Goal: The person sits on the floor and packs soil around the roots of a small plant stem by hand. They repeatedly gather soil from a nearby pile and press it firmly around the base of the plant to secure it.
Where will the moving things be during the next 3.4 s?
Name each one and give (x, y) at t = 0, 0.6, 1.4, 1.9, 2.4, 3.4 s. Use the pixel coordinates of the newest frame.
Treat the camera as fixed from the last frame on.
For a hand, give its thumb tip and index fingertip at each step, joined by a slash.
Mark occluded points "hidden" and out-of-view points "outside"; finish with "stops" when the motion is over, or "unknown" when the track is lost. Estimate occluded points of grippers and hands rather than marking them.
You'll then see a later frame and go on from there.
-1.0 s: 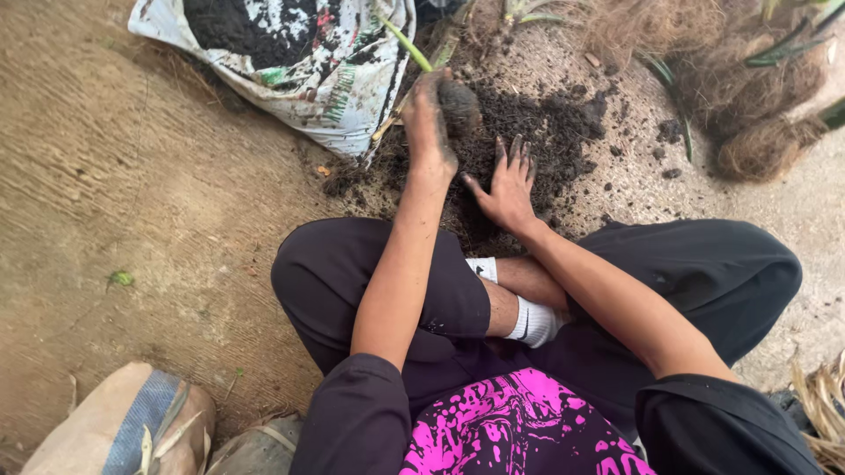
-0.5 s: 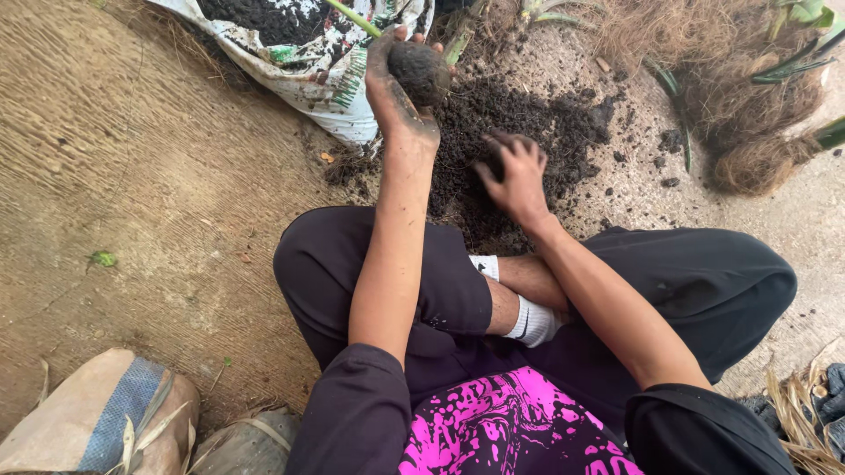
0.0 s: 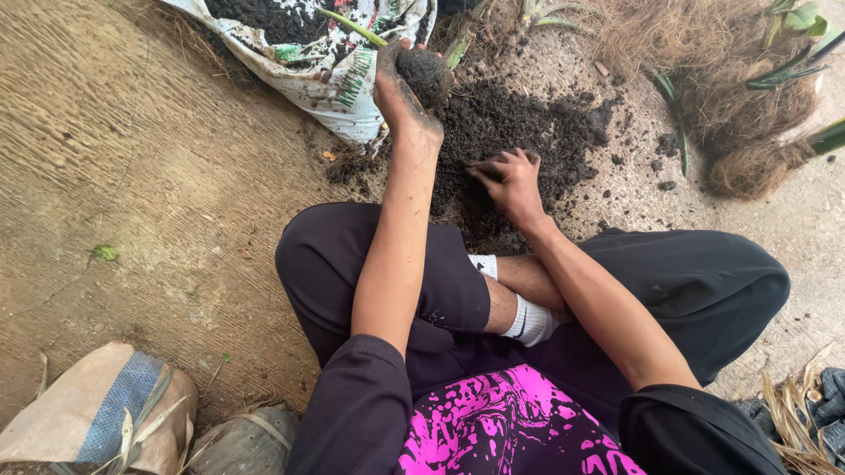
green plant stem with soil root ball: (420, 71) (426, 67) (429, 69) (430, 78) (436, 89) (468, 127)
left hand: (396, 45)/(406, 41) (400, 50)/(410, 47) (400, 50)/(402, 49) (405, 50)/(412, 51) (412, 66)/(420, 64) (454, 87)/(477, 107)
right hand: (477, 174)/(478, 168) (519, 136)/(532, 139) (506, 142)/(565, 123) (455, 180)/(468, 149) (495, 120)/(490, 142) (533, 84)/(505, 96)

